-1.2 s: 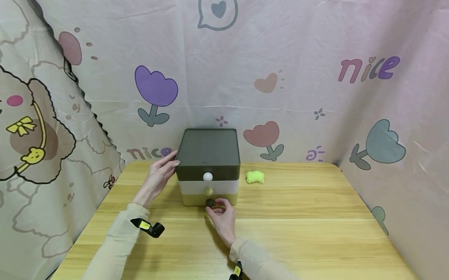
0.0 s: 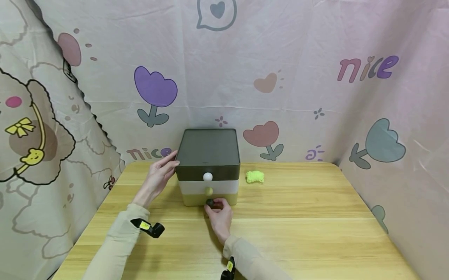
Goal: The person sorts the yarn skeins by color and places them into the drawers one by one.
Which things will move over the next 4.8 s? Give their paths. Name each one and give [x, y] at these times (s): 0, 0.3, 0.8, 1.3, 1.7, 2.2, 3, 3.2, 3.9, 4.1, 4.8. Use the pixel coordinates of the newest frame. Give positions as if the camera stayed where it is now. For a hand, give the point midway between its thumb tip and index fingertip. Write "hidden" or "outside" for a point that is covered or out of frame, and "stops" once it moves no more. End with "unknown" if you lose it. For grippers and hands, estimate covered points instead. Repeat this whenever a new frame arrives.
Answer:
olive-yellow drawer with dark knob: [209, 199] [209, 199] [209, 201] [208, 205] [208, 209] [208, 215] stops
right hand: [203, 206] [204, 206] [203, 208] [202, 216] [201, 223] [201, 233] [202, 239] [203, 240] [218, 239] [228, 234] [256, 211]

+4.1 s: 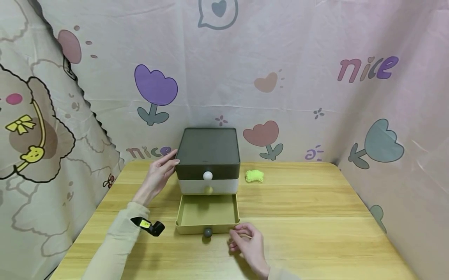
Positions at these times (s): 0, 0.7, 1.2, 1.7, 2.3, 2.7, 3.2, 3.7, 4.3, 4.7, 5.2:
right hand: [227, 233] [255, 210] [261, 195] [261, 184] [258, 176] [256, 175] [254, 175] [251, 177] [251, 180] [250, 182] [251, 185]

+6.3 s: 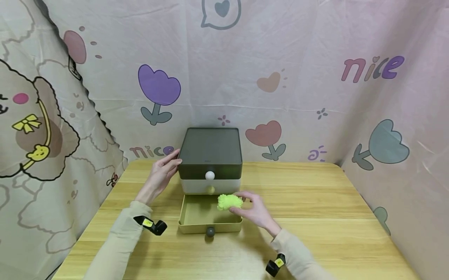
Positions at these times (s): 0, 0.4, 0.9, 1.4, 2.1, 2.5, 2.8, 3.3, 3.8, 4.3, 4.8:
right hand: [226, 205] [220, 205] [223, 204] [229, 209] [236, 225] [232, 230] [225, 236] [213, 240] [206, 240] [204, 237] [205, 231]

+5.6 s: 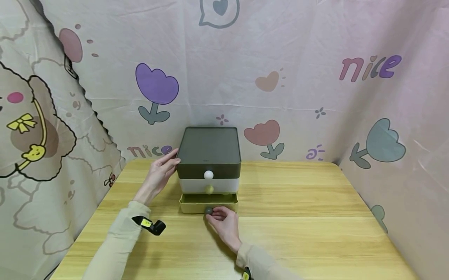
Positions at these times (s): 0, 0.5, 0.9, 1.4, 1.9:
right hand: [203, 216] [204, 210] [205, 207] [206, 206] unknown

